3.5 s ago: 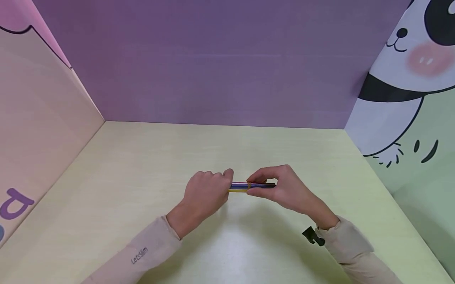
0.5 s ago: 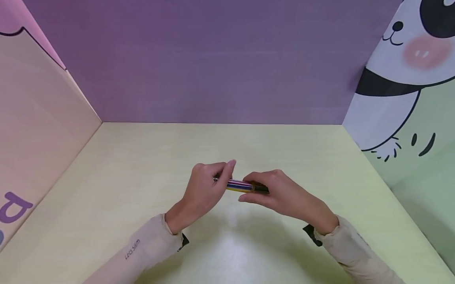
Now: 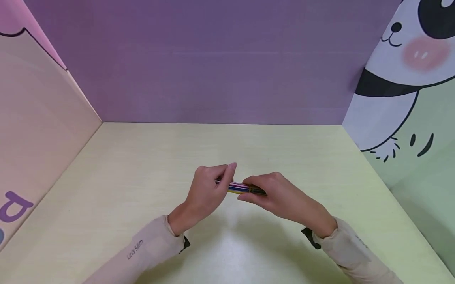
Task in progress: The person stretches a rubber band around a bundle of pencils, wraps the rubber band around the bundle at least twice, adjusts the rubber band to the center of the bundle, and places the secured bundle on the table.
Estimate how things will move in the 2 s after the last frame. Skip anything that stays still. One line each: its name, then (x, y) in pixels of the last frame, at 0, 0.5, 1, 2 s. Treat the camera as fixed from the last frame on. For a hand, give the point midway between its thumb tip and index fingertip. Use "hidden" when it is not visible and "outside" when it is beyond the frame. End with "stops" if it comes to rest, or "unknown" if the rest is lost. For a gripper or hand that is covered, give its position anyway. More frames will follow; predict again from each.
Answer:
bundle of colored pencils: (237, 188) (240, 181) (242, 177) hidden
yellow rubber band: (250, 189) (244, 182) (244, 177) hidden
left hand: (224, 178) (221, 168) (220, 164) unknown
right hand: (236, 197) (239, 187) (245, 184) unknown

